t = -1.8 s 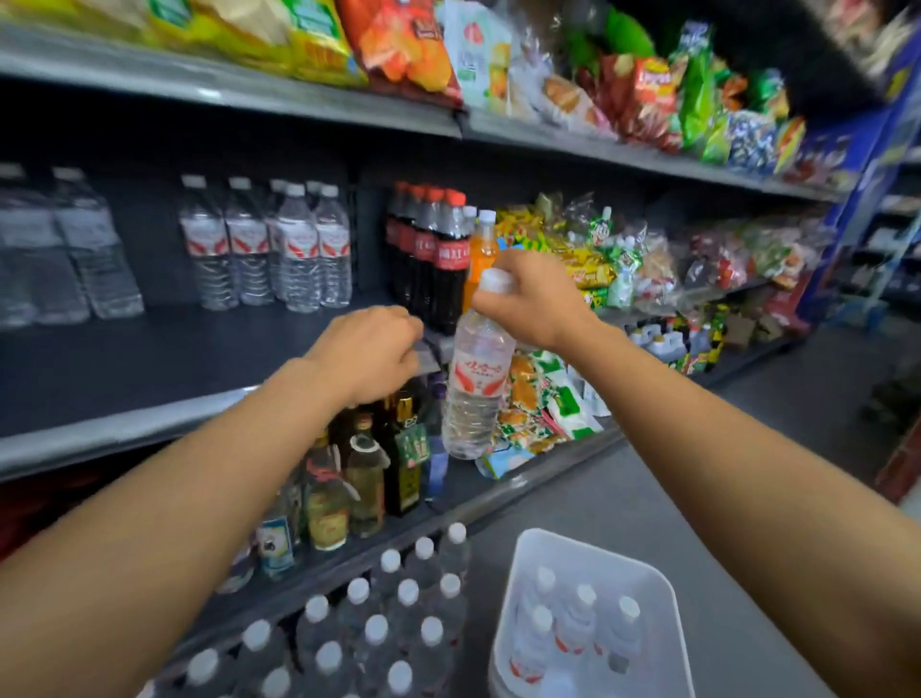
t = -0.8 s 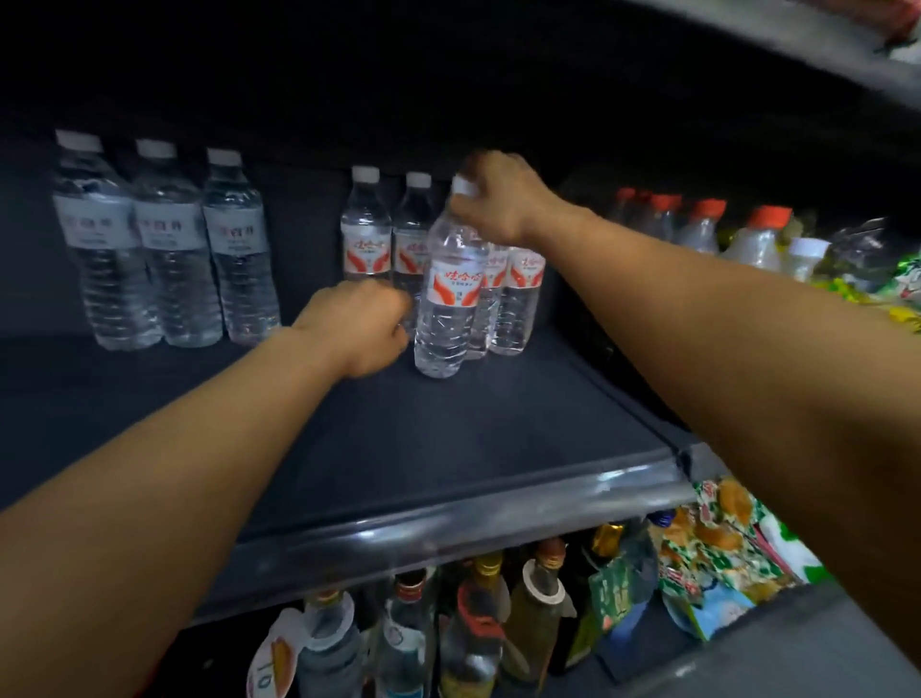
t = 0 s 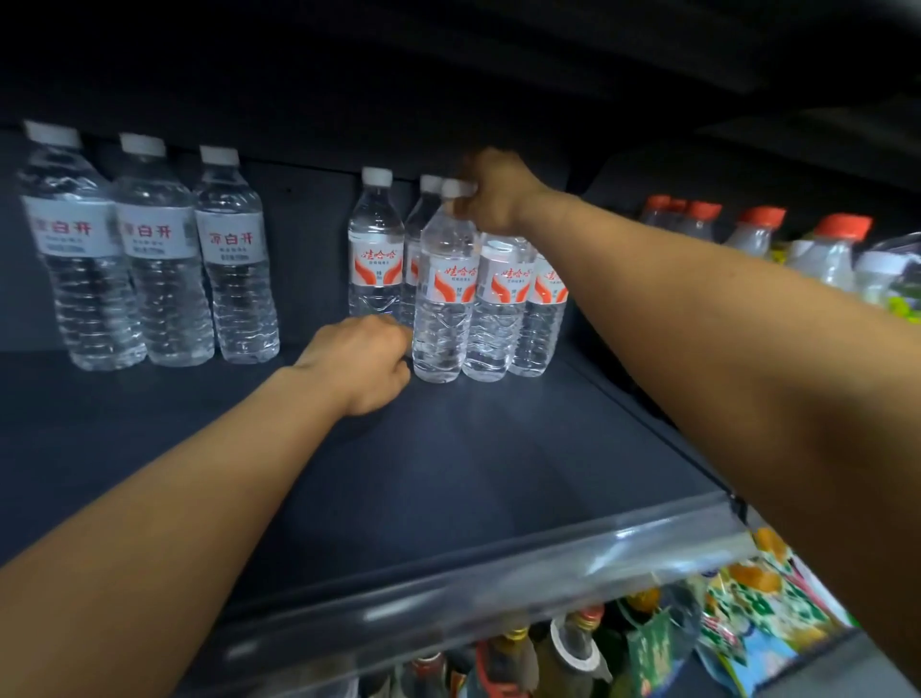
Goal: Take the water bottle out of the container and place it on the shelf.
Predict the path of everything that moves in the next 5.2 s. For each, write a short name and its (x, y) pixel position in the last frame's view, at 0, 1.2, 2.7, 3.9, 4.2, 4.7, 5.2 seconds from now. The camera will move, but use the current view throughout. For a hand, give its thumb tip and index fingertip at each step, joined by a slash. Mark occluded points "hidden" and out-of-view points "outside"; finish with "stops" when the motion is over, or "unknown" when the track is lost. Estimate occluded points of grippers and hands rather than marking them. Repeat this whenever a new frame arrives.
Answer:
red-label water bottle: outside outside outside (446, 317) (390, 286) stops
left hand: (402, 356)/(399, 348) outside outside (355, 339)/(340, 339) (331, 337)/(332, 323) (320, 335)/(326, 323) (352, 323)/(351, 311)
right hand: (449, 201)/(460, 172) outside outside (455, 178)/(481, 160) (385, 185)/(405, 170) (376, 192)/(393, 177) (428, 250)/(435, 218)

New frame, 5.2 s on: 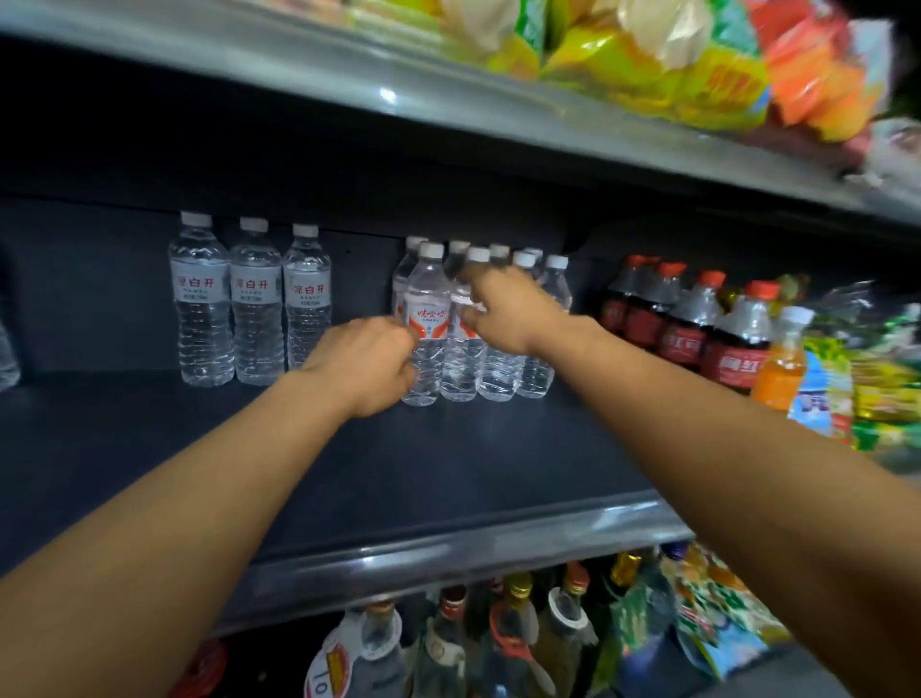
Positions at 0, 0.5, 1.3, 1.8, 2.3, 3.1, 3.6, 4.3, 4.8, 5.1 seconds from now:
red-label water bottle: outside outside outside outside outside (873, 544) (619, 373) (574, 347) (567, 343) (566, 343)
left hand: (410, 355)/(407, 346) (770, 602)/(748, 563) outside outside outside (745, 480)/(727, 443) (553, 387)/(546, 380) (521, 398)/(515, 393) (527, 397)/(519, 390) (528, 393)/(522, 387)
right hand: (461, 305)/(465, 281) (843, 672)/(818, 617) outside outside outside outside (629, 272)/(668, 283) (578, 261)/(596, 255) (559, 271)/(580, 262) (565, 271)/(580, 265)

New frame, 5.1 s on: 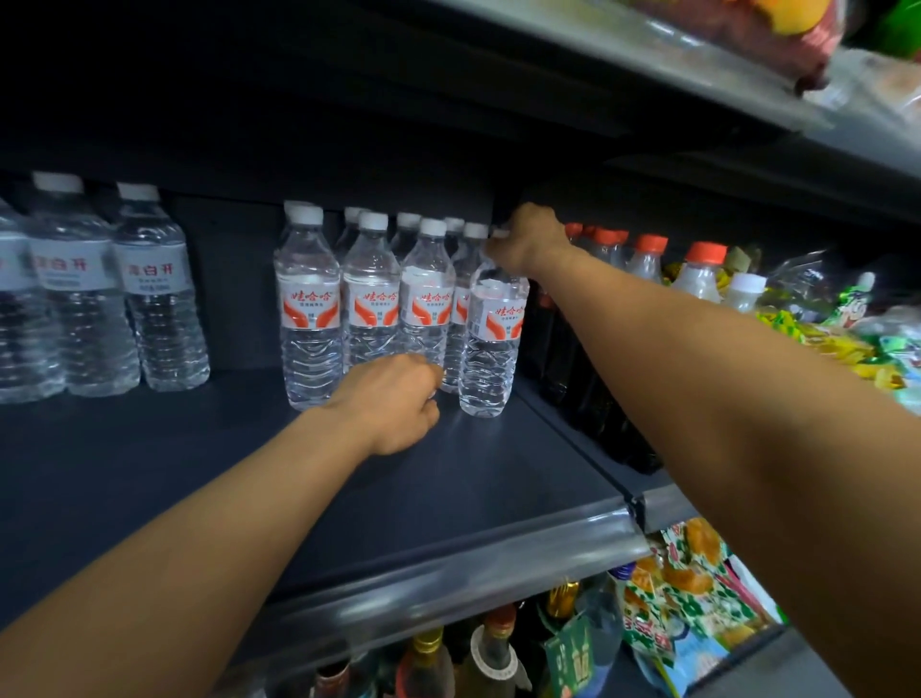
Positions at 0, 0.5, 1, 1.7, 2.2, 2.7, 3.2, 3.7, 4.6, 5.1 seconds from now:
red-label water bottle: outside outside outside outside outside outside (917, 664) (492, 336) (449, 327) (449, 333)
left hand: (433, 392)/(429, 384) (444, 389)/(442, 376) (738, 679)/(717, 628) outside outside outside (646, 535)/(629, 502) (398, 393)/(393, 387) (399, 402)/(397, 396) (538, 466)/(536, 440)
right hand: (482, 240)/(503, 234) (504, 274)/(536, 238) outside/(786, 674) outside outside outside outside (497, 243)/(517, 227) (446, 241)/(460, 216) (613, 481)/(610, 435)

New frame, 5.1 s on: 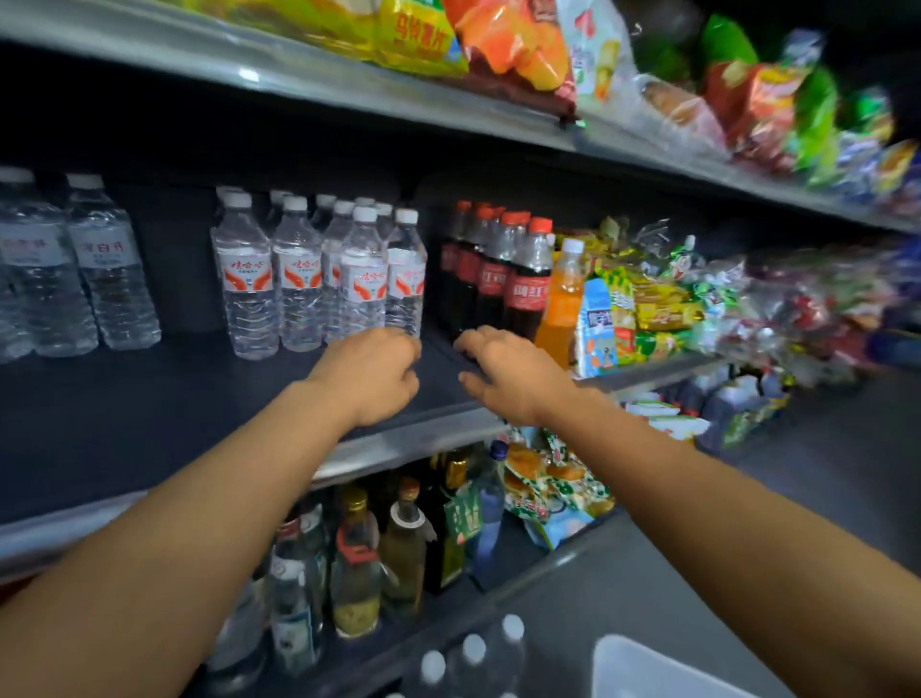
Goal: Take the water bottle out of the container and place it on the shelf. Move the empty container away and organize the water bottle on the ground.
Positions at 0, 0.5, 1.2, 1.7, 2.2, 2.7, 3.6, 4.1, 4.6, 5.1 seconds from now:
red-label water bottle: outside outside outside outside (629, 555) (398, 325) (325, 289) stops
left hand: (411, 366)/(414, 353) (626, 643)/(613, 636) (572, 693)/(565, 687) (581, 664)/(574, 651) (559, 518)/(551, 498) (316, 335)/(322, 320) (269, 339)/(272, 336) (279, 325)/(279, 321) (406, 396)/(410, 387) (634, 653)/(623, 657)
right hand: (460, 373)/(462, 347) (669, 674)/(657, 638) outside/(623, 675) outside/(668, 677) (649, 477)/(677, 458) (394, 237)/(419, 215) (306, 216)/(309, 198) (311, 227)/(324, 208) (453, 421)/(455, 409) (766, 697)/(752, 670)

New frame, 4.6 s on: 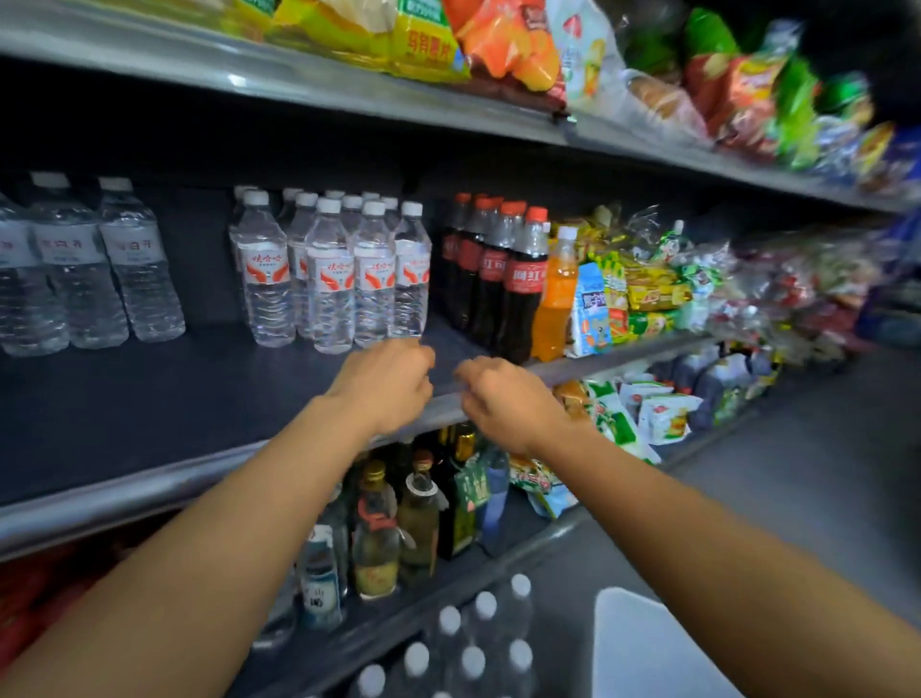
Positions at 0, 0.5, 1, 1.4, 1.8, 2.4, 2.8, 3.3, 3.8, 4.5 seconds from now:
white plastic bucket: (655, 655) (655, 655) outside outside (776, 658) (786, 595) (771, 605) (760, 604) stops
left hand: (423, 369)/(424, 362) (629, 589)/(620, 593) (614, 656)/(588, 652) (599, 654)/(585, 673) (669, 562)/(653, 576) (717, 517)/(700, 529) (715, 522)/(697, 534) (731, 528)/(716, 541) (675, 561)/(661, 552) outside
right hand: (464, 391)/(466, 381) (744, 620)/(733, 601) outside outside (888, 672)/outside (892, 593)/(880, 626) (883, 597)/(871, 629) (865, 586)/(882, 596) (745, 589)/(730, 578) outside

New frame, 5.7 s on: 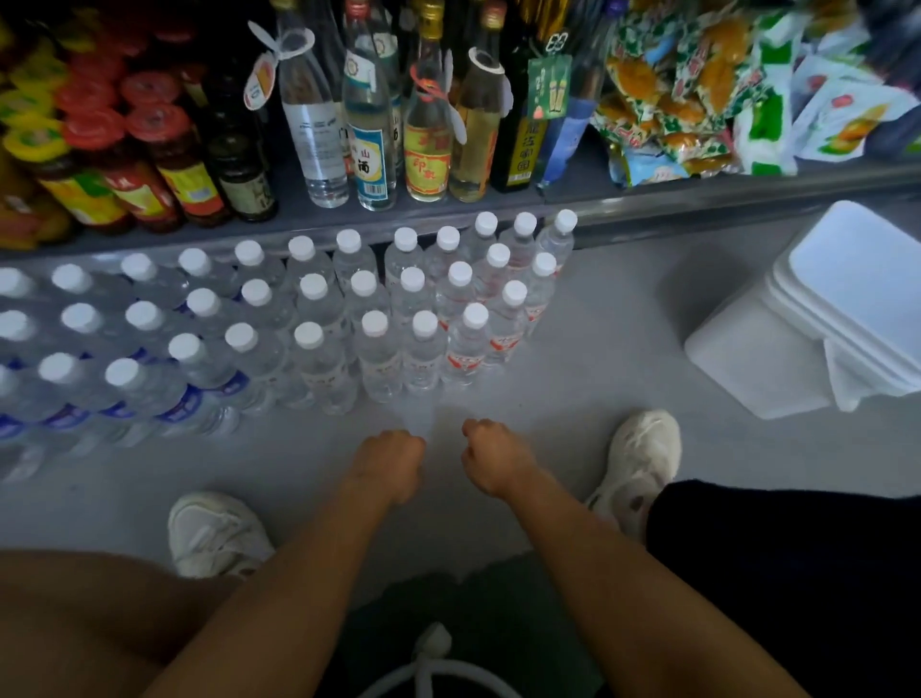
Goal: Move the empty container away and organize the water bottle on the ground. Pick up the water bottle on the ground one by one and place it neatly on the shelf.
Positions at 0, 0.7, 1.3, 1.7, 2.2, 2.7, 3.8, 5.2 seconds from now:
red-label water bottle: (466, 350) (466, 350) (464, 345) (468, 360) (502, 263) outside outside outside
left hand: (413, 459)/(409, 451) (423, 422)/(421, 415) (427, 414)/(423, 405) (421, 409)/(419, 397) (423, 292)/(419, 288) outside outside outside
right hand: (471, 446)/(473, 436) (479, 390)/(480, 379) (450, 345)/(469, 309) (454, 363)/(467, 328) (488, 242)/(531, 239) outside outside outside

